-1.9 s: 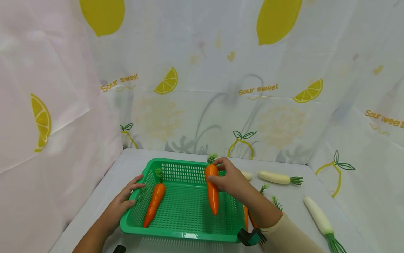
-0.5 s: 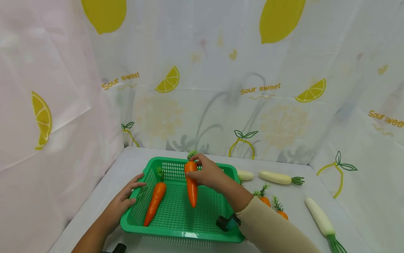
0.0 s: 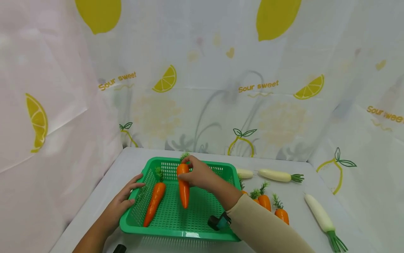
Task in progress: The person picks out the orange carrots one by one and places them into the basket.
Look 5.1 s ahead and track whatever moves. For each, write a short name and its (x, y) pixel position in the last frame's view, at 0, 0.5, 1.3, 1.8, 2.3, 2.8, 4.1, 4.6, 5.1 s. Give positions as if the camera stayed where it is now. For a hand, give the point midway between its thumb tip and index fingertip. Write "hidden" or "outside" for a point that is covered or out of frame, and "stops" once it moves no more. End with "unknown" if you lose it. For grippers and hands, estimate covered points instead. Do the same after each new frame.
orange carrot with green top: (184, 185) (180, 188) (175, 192) (171, 196) (168, 198) (167, 201) (166, 203) stops
right hand: (176, 171) (172, 175) (167, 179) (163, 183) (162, 185) stops

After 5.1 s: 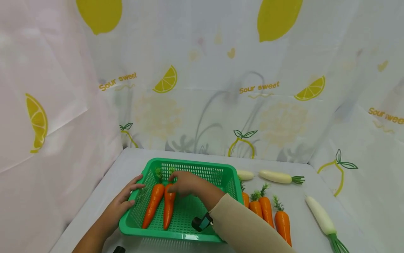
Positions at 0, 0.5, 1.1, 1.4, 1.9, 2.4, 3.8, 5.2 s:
right hand: (164, 188) (165, 179) (177, 175) (188, 170) (207, 174) (221, 179) (250, 188) (273, 196)

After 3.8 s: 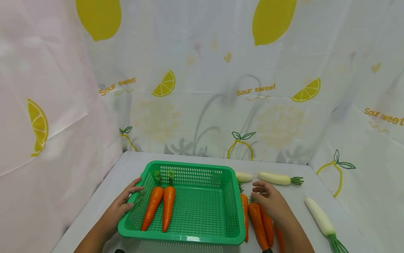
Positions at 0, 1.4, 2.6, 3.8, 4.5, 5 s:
right hand: (249, 189) (272, 197) (276, 212) (275, 218) (274, 214) (272, 214)

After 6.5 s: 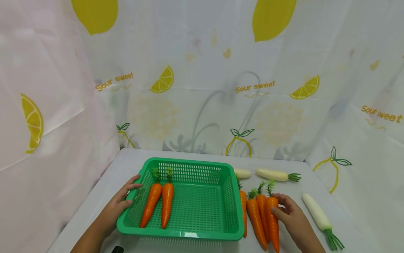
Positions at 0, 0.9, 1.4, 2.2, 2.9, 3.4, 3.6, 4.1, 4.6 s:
orange carrot with green top: (273, 222) (261, 217) (254, 211) (240, 203) (224, 192) (215, 187) (212, 187) (202, 186) (193, 187)
right hand: (267, 201) (255, 193) (246, 187) (232, 180) (215, 172) (205, 168) (203, 168) (194, 169) (186, 171)

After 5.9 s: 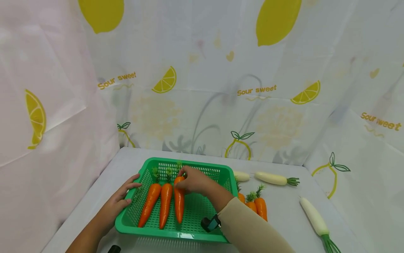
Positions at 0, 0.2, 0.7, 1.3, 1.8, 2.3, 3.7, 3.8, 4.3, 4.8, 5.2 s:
orange carrot with green top: (179, 198) (179, 200) (177, 205) stops
right hand: (172, 183) (172, 185) (171, 191) (171, 191) (172, 191) (171, 191) (175, 180) (175, 180) (182, 178) (190, 179) (199, 180)

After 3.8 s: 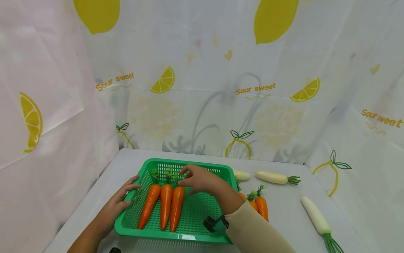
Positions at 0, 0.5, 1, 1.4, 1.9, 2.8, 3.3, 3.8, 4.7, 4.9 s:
right hand: (175, 181) (182, 179) (190, 180) (199, 180) (211, 180) (231, 180) (237, 184) (244, 188) (254, 194) (256, 197)

